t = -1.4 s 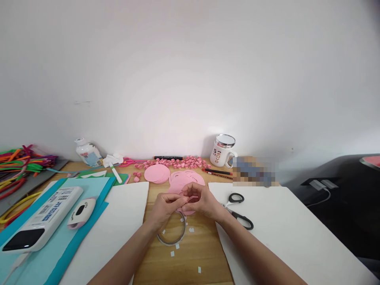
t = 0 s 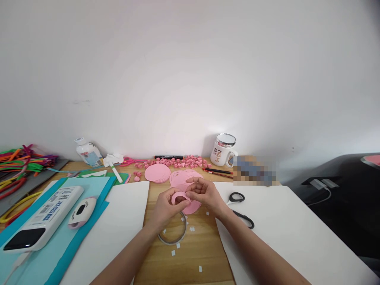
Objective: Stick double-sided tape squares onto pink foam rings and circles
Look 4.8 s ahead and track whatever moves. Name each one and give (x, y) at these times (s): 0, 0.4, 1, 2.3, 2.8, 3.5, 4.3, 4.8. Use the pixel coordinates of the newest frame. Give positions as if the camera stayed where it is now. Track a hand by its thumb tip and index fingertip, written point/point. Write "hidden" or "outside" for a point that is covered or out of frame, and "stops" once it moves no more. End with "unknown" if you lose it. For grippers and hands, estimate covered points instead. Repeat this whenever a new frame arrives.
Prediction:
left hand: (190, 201)/(187, 198) (189, 199)/(187, 201) (176, 187)/(176, 189) (189, 200)/(188, 201) (189, 200)/(186, 194) (181, 191)/(181, 194) stops
right hand: (188, 196)/(188, 183) (186, 193)/(185, 186) (183, 203)/(184, 199) (188, 192)/(189, 188) (186, 195)/(188, 190) (182, 202)/(182, 190) (182, 201)/(182, 191) (186, 195)/(185, 193)

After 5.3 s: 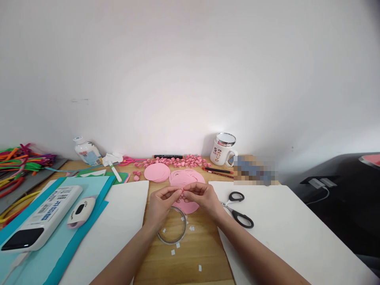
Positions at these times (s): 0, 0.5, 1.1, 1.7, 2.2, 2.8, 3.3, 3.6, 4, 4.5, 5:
left hand: (183, 192)/(183, 190) (184, 193)/(184, 191) (183, 193)/(185, 192) (185, 194)/(187, 194) (184, 194)/(187, 194) (184, 196)/(187, 196) (184, 195)/(188, 197) (185, 195)/(188, 196) (187, 197)/(187, 189) stops

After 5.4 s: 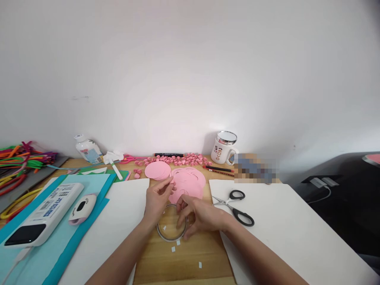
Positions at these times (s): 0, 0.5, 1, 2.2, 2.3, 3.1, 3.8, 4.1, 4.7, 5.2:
small rolled pink spiral flower: (172, 181) (174, 181) (166, 179) (159, 178) (158, 178) (160, 179) (178, 188) (179, 191) (181, 190) (184, 194)
roll of double-sided tape: (172, 223) (178, 198) (174, 193) (171, 194) (170, 193) (171, 194) (177, 208) stops
black-handled scissors: (233, 205) (233, 205) (233, 205) (221, 197) (207, 199) (190, 206) (230, 203) (228, 207) (229, 203) (229, 203)
left hand: (174, 184)/(174, 177) (176, 185)/(176, 177) (170, 183)/(167, 174) (162, 180)/(158, 173) (161, 180)/(156, 173) (162, 181)/(160, 174) (177, 193)/(183, 185) (182, 192)/(185, 186) (183, 193)/(185, 186) (186, 196)/(189, 190)
right hand: (182, 236)/(179, 227) (186, 199)/(184, 195) (182, 198)/(184, 192) (227, 202)/(215, 190) (209, 209)/(202, 191) (184, 214)/(186, 209) (242, 207)/(223, 195) (224, 201)/(220, 201) (214, 196)/(215, 201) (188, 195)/(188, 198)

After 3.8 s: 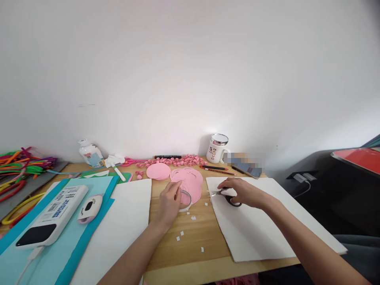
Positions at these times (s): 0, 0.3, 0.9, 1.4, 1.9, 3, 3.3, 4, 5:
left hand: (180, 189)/(185, 181) (184, 187)/(186, 182) (185, 188)/(186, 183) (187, 191)/(190, 186) (188, 190)/(190, 186) (187, 188)/(191, 185) (186, 188)/(190, 184) (187, 189)/(192, 186) (186, 186)/(187, 181)
right hand: (236, 198)/(219, 190) (220, 194)/(217, 195) (212, 190)/(213, 195) (190, 189)/(190, 193) (189, 190)/(189, 194) (188, 187)/(190, 187) (188, 188)/(187, 192) (188, 188)/(188, 193) (191, 185)/(189, 188)

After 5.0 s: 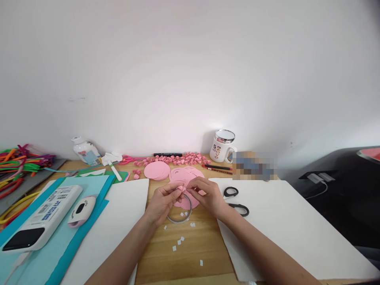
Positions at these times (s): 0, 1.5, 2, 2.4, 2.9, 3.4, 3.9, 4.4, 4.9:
small rolled pink spiral flower: (182, 188) (182, 190) (183, 190) (183, 190) (200, 160) hidden hidden hidden hidden
roll of double-sided tape: (179, 208) (178, 208) (179, 208) (179, 207) (177, 206) (178, 207) (171, 206) (158, 218) (158, 216)
pink spiral-cut circle: hidden hidden hidden hidden (187, 193) (187, 193) (185, 193) (183, 194) (189, 158)
left hand: (184, 191)/(185, 184) (184, 190)/(187, 189) (185, 189)/(188, 196) (184, 189)/(187, 196) (174, 186)/(176, 182) (171, 196)/(177, 183) (168, 195)/(176, 181) (163, 196)/(173, 185) (163, 175)/(170, 175)
right hand: (189, 189)/(187, 192) (188, 193)/(183, 190) (188, 194)/(186, 193) (184, 196)/(184, 197) (201, 163)/(201, 165) (201, 166)/(201, 165) (185, 198)/(187, 184) (192, 187)/(190, 185) (203, 158)/(205, 160)

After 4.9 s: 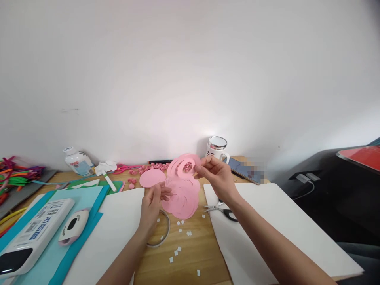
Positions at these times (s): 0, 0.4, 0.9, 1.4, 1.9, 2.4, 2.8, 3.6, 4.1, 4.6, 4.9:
pink spiral-cut circle: (184, 169) (176, 198) (178, 213) (178, 220) (178, 221) (179, 220) (178, 219) stops
left hand: (160, 185)/(166, 184) (171, 191)/(174, 191) (176, 196)/(177, 195) (178, 197)/(177, 201) (179, 198)/(179, 205) (183, 200)/(179, 205) (179, 198)/(179, 204) stops
right hand: (198, 169)/(200, 169) (185, 192)/(185, 189) (181, 197)/(180, 194) (181, 199)/(180, 200) (184, 195)/(180, 201) (181, 204)/(181, 203) (182, 199)/(180, 202) (182, 200)/(178, 200) (181, 197)/(178, 201) (182, 197)/(177, 197) (182, 200)/(181, 202)

